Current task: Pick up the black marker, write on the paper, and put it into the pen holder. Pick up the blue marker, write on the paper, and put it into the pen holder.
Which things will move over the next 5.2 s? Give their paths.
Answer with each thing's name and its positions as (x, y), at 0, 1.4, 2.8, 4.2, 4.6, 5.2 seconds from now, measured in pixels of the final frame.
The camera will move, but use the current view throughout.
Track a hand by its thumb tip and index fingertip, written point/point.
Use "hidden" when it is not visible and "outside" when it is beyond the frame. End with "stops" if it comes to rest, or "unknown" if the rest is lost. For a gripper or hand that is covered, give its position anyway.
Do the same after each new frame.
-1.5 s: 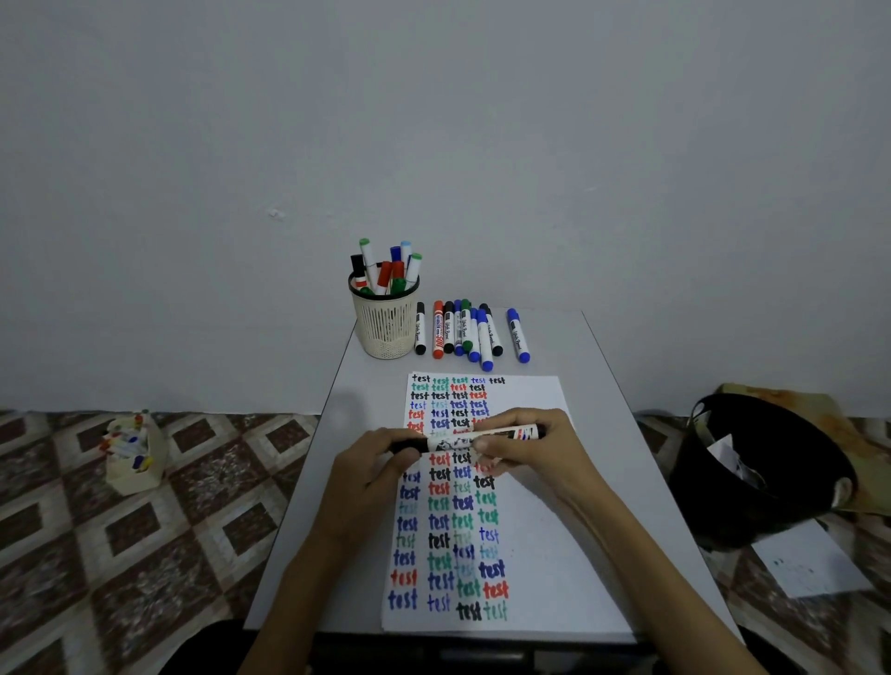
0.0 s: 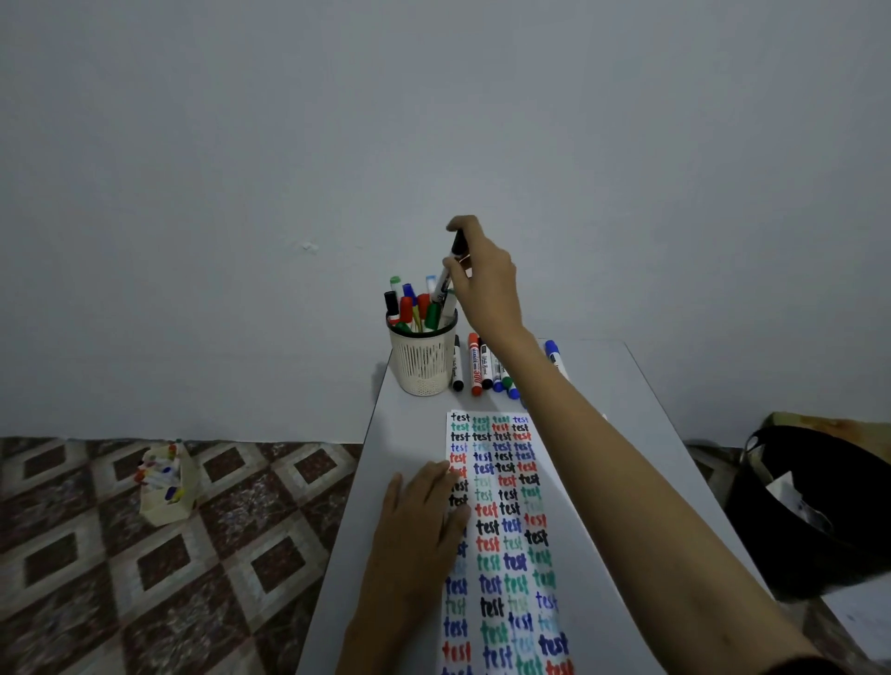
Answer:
black marker: (451, 269) (449, 315) stops
blue marker: (557, 360) (615, 350) (603, 395) (578, 389) (573, 388) (585, 389)
left hand: (461, 503)/(456, 457) (472, 502)/(459, 457) (476, 512)/(476, 472) (475, 512)/(480, 490) stops
right hand: (453, 257)/(452, 227) (624, 340)/(630, 340) (550, 391)/(568, 392) (534, 406)/(550, 402) (534, 406)/(548, 401) (548, 402)/(563, 399)

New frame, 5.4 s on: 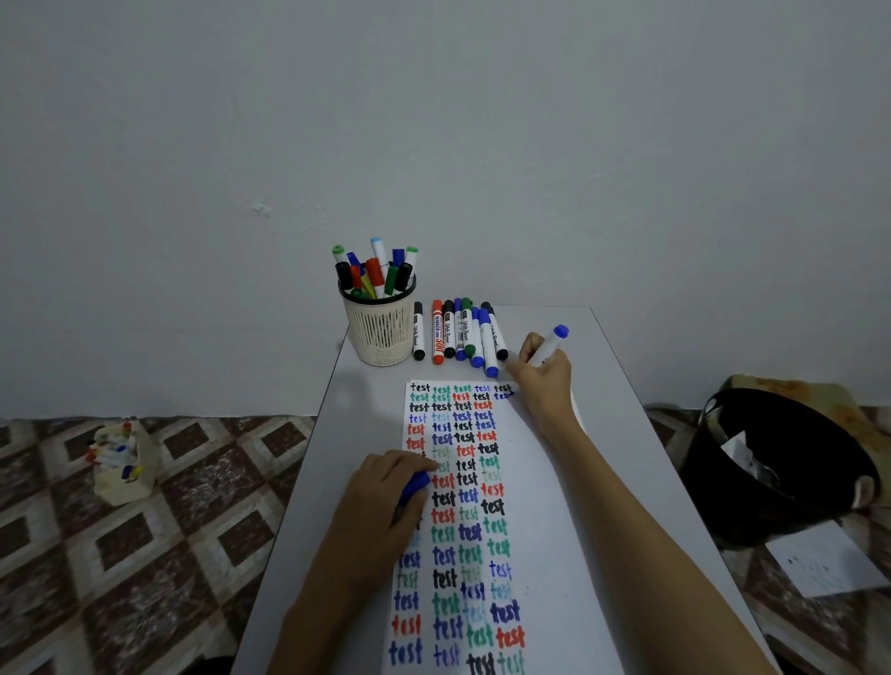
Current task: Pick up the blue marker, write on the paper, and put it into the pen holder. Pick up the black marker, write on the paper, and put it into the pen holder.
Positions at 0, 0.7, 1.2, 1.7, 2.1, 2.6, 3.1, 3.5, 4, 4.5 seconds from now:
blue marker: (542, 353) (551, 359) (485, 442) (433, 474) (425, 468) (411, 226) (393, 288) stops
black marker: (496, 331) (496, 331) (496, 331) (496, 331) (496, 331) (498, 333) (500, 335) (502, 337) (425, 451) (434, 446)
left hand: (430, 485)/(435, 463) (411, 473)/(414, 444) (414, 477)/(413, 455) (401, 482)/(404, 460) (402, 479)/(403, 456) (420, 477)/(415, 428) (425, 479)/(418, 429) (423, 479)/(416, 430) (429, 469)/(422, 423) (421, 474)/(434, 465)
right hand: (510, 365)/(523, 366) (508, 348)/(522, 350) (475, 444)/(480, 438) (434, 477)/(429, 469) (427, 465)/(413, 459) (411, 224)/(431, 150) (462, 284)/(448, 244) (504, 359)/(501, 345) (440, 418)/(431, 418) (414, 456)/(414, 449)

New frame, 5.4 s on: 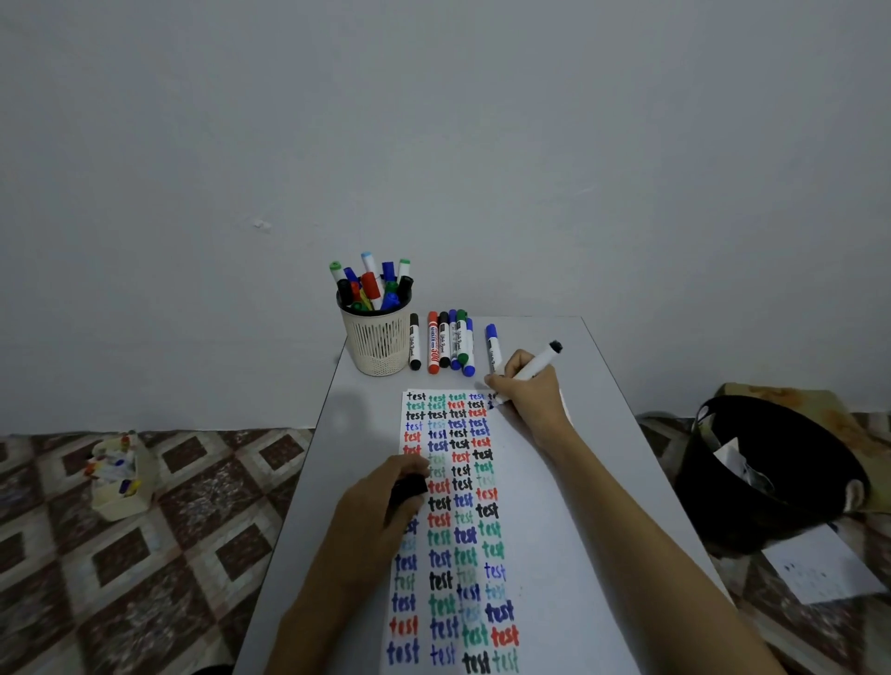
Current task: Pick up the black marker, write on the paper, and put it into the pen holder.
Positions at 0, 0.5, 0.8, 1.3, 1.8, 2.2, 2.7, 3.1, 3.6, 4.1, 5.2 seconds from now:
black marker: (529, 370) (524, 375) (524, 374) (529, 372) (531, 370) (533, 371) (543, 370) (515, 398) (463, 465) (441, 474) (390, 243)
left hand: (423, 490)/(430, 466) (424, 493)/(433, 469) (424, 492)/(432, 468) (422, 492)/(431, 469) (423, 492)/(433, 469) (420, 493)/(431, 471) (423, 493)/(431, 472) (414, 487)/(409, 462) (411, 491)/(413, 473) (401, 486)/(403, 462) (413, 481)/(410, 440)
right hand: (487, 381)/(511, 380) (489, 392)/(506, 388) (493, 391)/(506, 388) (498, 388)/(512, 386) (504, 386)/(516, 385) (503, 381)/(517, 383) (509, 376)/(521, 377) (493, 401)/(490, 392) (454, 470)/(460, 460) (433, 480)/(428, 467) (387, 241)/(401, 191)

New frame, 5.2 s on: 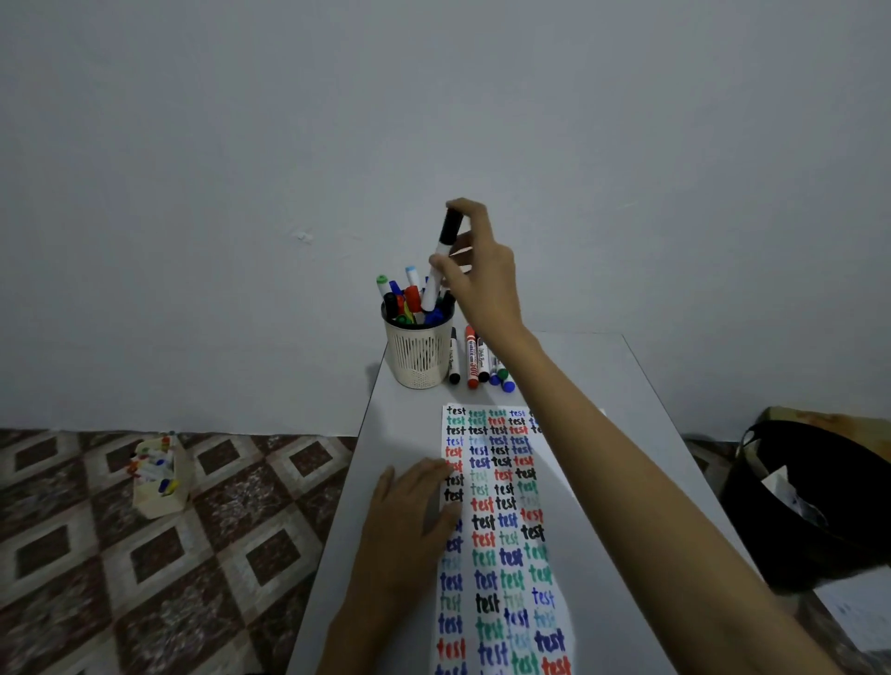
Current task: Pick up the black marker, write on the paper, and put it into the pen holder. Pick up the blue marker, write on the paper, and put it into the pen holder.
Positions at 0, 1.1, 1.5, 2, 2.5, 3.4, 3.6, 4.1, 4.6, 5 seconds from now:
black marker: (441, 259) (449, 302) stops
blue marker: hidden (569, 350) (528, 450) (515, 496) (601, 393) (573, 403) (581, 402) (579, 399) (583, 399) (591, 401)
left hand: (458, 498)/(452, 455) (460, 499)/(456, 462) (485, 502)/(462, 444) (492, 531)/(501, 512) (463, 502)/(477, 480) (472, 513)/(479, 496) stops
right hand: (437, 256)/(452, 208) (567, 355)/(577, 358) (503, 451)/(515, 444) (473, 499)/(495, 506) (559, 387)/(561, 386) (537, 419)/(557, 416) (545, 416)/(562, 413) (544, 417)/(563, 415) (549, 414)/(566, 413) (557, 413)/(572, 411)

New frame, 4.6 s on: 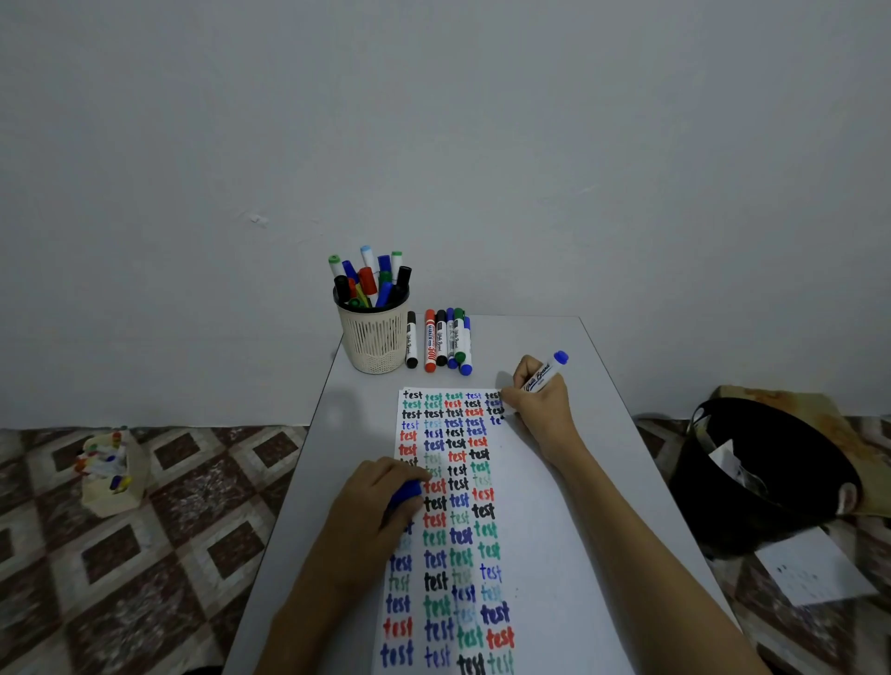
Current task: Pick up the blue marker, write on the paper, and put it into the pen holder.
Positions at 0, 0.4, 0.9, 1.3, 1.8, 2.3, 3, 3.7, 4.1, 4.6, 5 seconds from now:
blue marker: (537, 380) (545, 381) (538, 377) (512, 386) (480, 444) (418, 465) (411, 326) (374, 293) (383, 293) stops
blue marker: (465, 345) (465, 345) (465, 345) (465, 345) (465, 345) (465, 345) hidden hidden hidden (486, 349) (507, 345)
green marker: (459, 337) (459, 337) (459, 337) (459, 337) (459, 337) (459, 337) (459, 337) (459, 337) (459, 337) (476, 351) (483, 358)
left hand: (425, 493)/(431, 474) (424, 495)/(431, 475) (421, 495)/(432, 469) (406, 481)/(411, 454) (408, 478)/(407, 463) (383, 477)/(394, 463) (395, 472)/(380, 423) (406, 483)/(411, 455) stops
right hand: (503, 395)/(519, 393) (511, 394)/(524, 391) (504, 393)/(519, 392) (489, 391)/(491, 384) (452, 452)/(459, 445) (418, 469)/(411, 458) (410, 336)/(409, 321) (374, 287)/(366, 272) (442, 369)/(455, 334) (489, 370)/(486, 340) (518, 339)/(520, 313)

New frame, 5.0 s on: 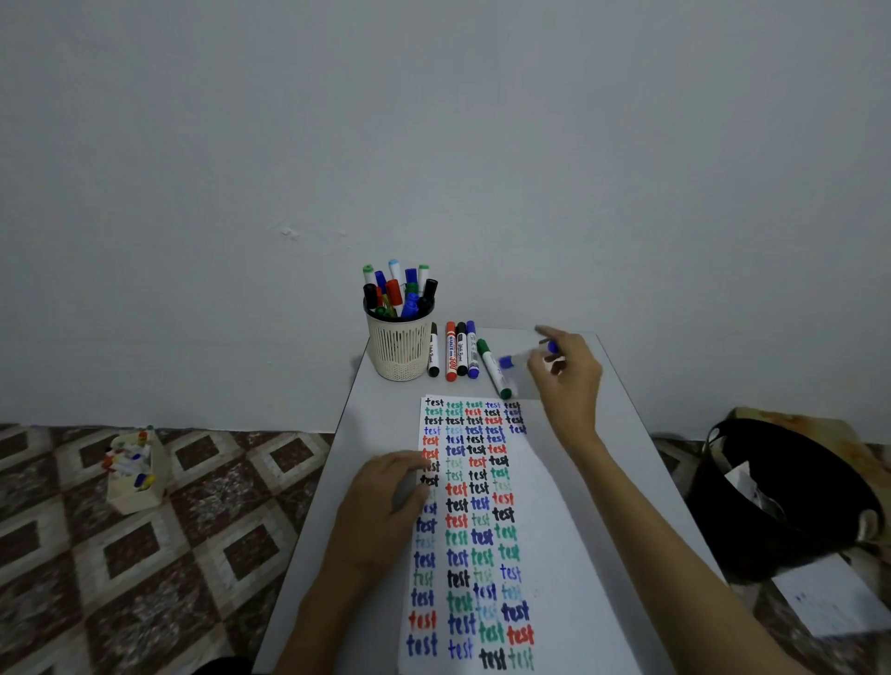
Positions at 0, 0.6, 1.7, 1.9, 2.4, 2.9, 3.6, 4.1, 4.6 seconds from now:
blue marker: (529, 356) (463, 463) (559, 393) (554, 398) (548, 399) (552, 397) (552, 396) (560, 395) (585, 395)
left hand: (430, 482)/(431, 457) (445, 489)/(453, 474) (446, 502)/(450, 483) (451, 504)/(452, 485) (448, 505)/(453, 486) (451, 504)/(454, 483) (450, 503)/(452, 484) (449, 502)/(451, 483) (449, 498)/(454, 476)
right hand: (539, 351)/(540, 327) (437, 473)/(442, 482) (512, 405)/(535, 403) (515, 415)/(533, 411) (515, 417)/(530, 414) (514, 418)/(532, 415) (519, 414)/(535, 413) (526, 410)/(540, 409) (533, 387)/(556, 396)

